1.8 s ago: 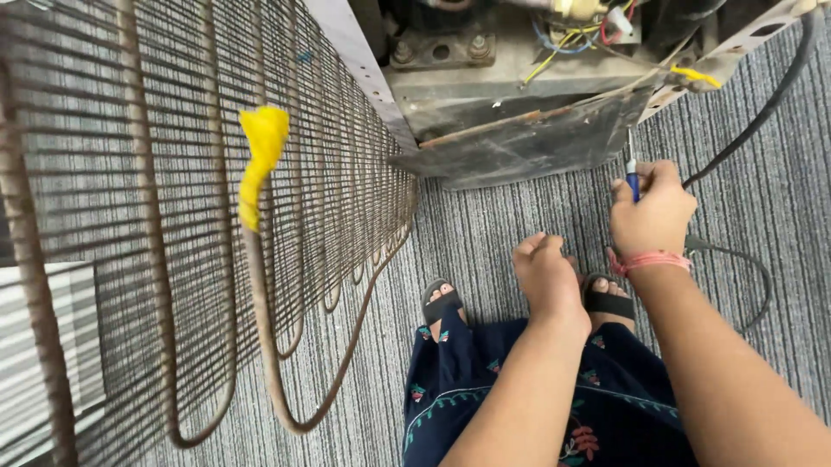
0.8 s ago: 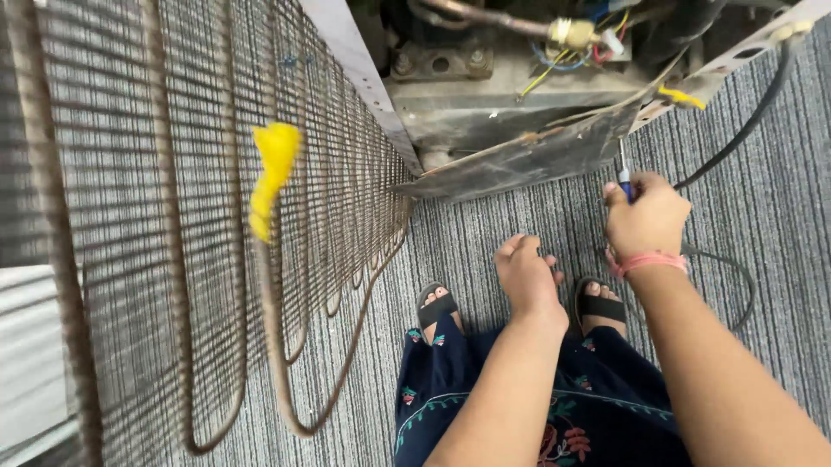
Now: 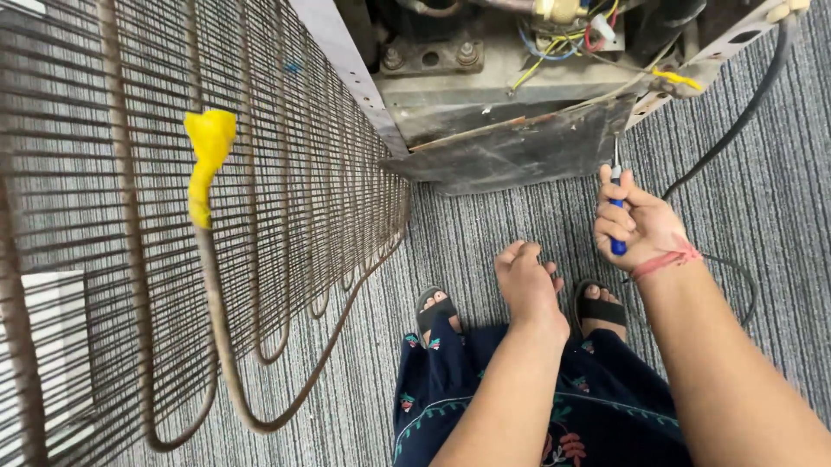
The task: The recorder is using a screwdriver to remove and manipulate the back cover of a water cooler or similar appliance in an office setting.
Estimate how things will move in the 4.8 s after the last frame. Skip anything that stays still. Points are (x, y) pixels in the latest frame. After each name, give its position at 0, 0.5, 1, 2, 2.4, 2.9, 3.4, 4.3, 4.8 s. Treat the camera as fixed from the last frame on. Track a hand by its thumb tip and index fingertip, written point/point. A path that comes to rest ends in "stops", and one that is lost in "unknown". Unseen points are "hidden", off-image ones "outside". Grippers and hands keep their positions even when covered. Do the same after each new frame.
blue-handled screwdriver: (615, 195) (614, 198) (624, 197) (627, 187) (617, 191) (609, 169) (606, 190) (626, 172) (626, 168)
left hand: (531, 247)/(527, 240) (530, 243)/(525, 238) (526, 240)/(518, 234) (527, 237)/(521, 232) (594, 239)/(597, 235) (617, 204)/(629, 232) (621, 216)/(613, 237) (548, 212)/(513, 208) (547, 209)/(513, 207)
right hand: (628, 171)/(606, 171) (627, 173)/(603, 169) (634, 172)/(614, 175) (634, 162)/(610, 160) (625, 164)/(596, 158) (621, 141)/(590, 135) (602, 192)/(590, 203) (621, 180)/(641, 183) (635, 169)/(632, 183)

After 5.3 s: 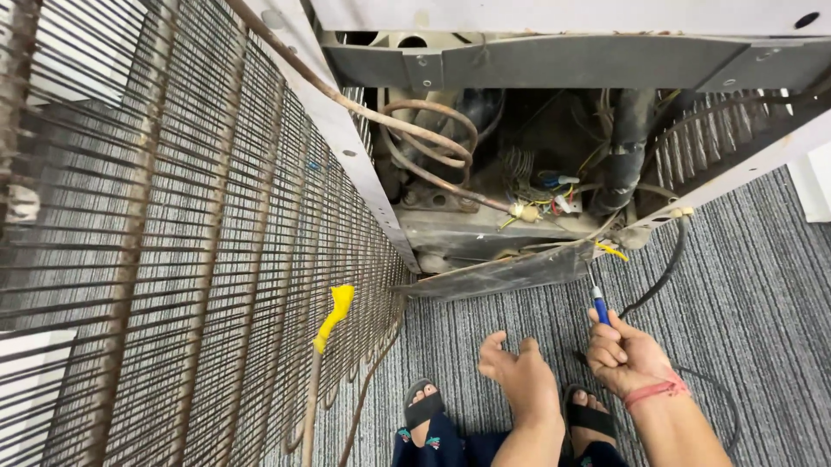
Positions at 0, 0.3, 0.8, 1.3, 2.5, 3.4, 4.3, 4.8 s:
blue-handled screwdriver: (602, 313) (608, 310) (574, 317) (517, 374) (549, 420) (557, 419) (561, 411) (566, 410)
left hand: (530, 339)/(503, 333) (530, 340)/(504, 334) (537, 333)/(548, 338) (505, 356)/(515, 357) (540, 397)/(551, 398) (549, 408)/(570, 402) (547, 395)/(564, 397) (560, 405)/(577, 405)
right hand: (612, 311)/(593, 312) (616, 310)/(589, 300) (586, 319)/(561, 320) (494, 333)/(492, 301) (468, 245)/(468, 245) (476, 243)/(482, 240) (475, 241)/(483, 238) (480, 247)/(486, 244)

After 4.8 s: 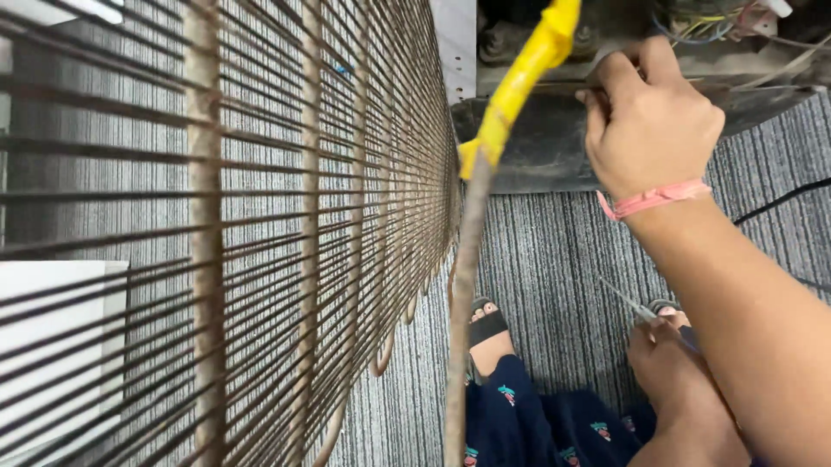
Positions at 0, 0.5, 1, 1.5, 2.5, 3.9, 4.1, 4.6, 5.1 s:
blue-handled screwdriver: (660, 327) (652, 329) (636, 329) (649, 337) (630, 324) (613, 317) (606, 314) (613, 312) (625, 326)
dark gray cover panel: (617, 140) (615, 147) (606, 140) (602, 138) (618, 137) (626, 157) (618, 156) (614, 160) (622, 174)
left hand: (652, 322)/(675, 322) (649, 327)/(672, 322) (636, 326)/(652, 318) (632, 327)/(647, 321) (621, 317)/(640, 306) (593, 302)/(607, 292) (593, 303)/(619, 287) (590, 304)/(613, 292) (620, 329)/(631, 316)
right hand: (590, 99)/(603, 90) (580, 121)/(598, 113) (588, 107)/(601, 95) (604, 95)/(620, 77) (555, 137)/(547, 111) (472, 184)/(474, 182) (471, 184)/(475, 187) (476, 203)/(478, 197) (480, 215)/(479, 211)

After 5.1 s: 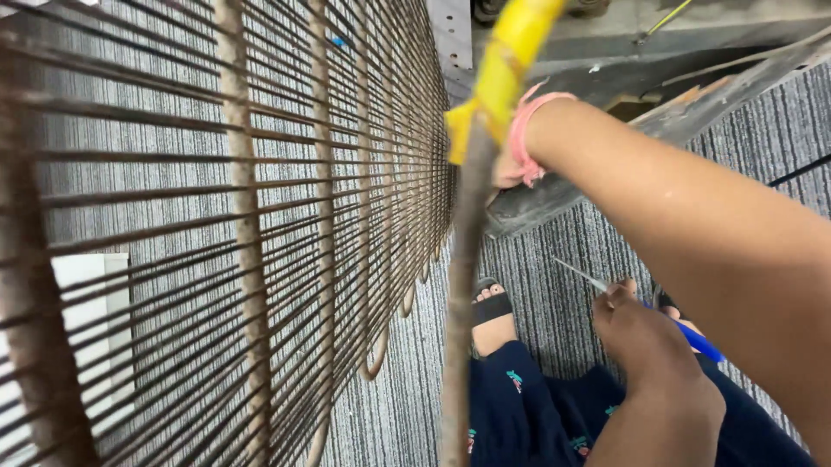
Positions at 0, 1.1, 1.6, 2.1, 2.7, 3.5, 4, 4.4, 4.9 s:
blue-handled screwdriver: (635, 306) (560, 327) (531, 307) (565, 319) (576, 329) (551, 324) (583, 305) (585, 296) (566, 297)
dark gray cover panel: (636, 145) (633, 167) (626, 136) (632, 132) (691, 228) (664, 279) (788, 330) (771, 369) (735, 318)
left hand: (631, 309)/(642, 296) (565, 306)/(578, 315) (545, 280)/(556, 283) (554, 304)/(571, 294) (573, 292)/(575, 294) (569, 306)/(572, 297) (604, 280)/(589, 284) (621, 269)/(601, 273) (585, 260)/(577, 271)
right hand: (480, 198)/(480, 192) (506, 233)/(500, 228) (477, 177)/(483, 178) (485, 103)/(490, 100) (581, 245)/(565, 220) (821, 343)/(756, 336) outside outside outside

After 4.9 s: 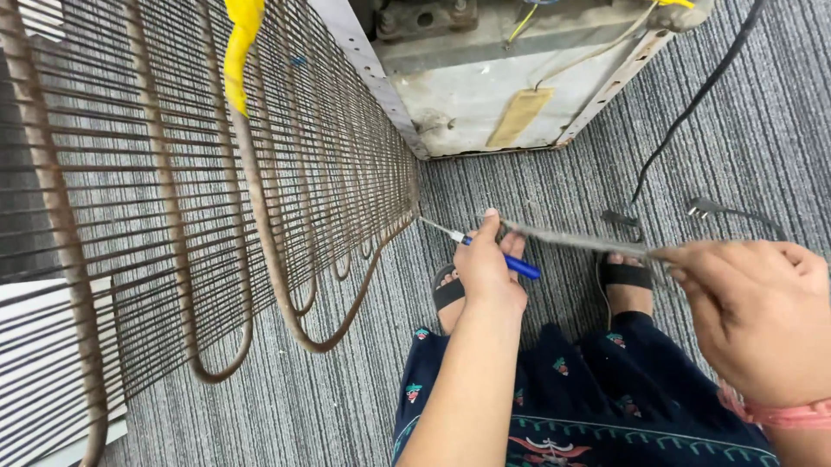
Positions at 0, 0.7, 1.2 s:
blue-handled screwdriver: (480, 248) (505, 274) (532, 279)
dark gray cover panel: (584, 243) (583, 285) (579, 267)
left hand: (491, 216)/(489, 226) (536, 252)/(516, 256) (569, 265)/(538, 263)
right hand: (678, 265)/(668, 255) (631, 341)/(608, 305) (581, 263)/(571, 249)

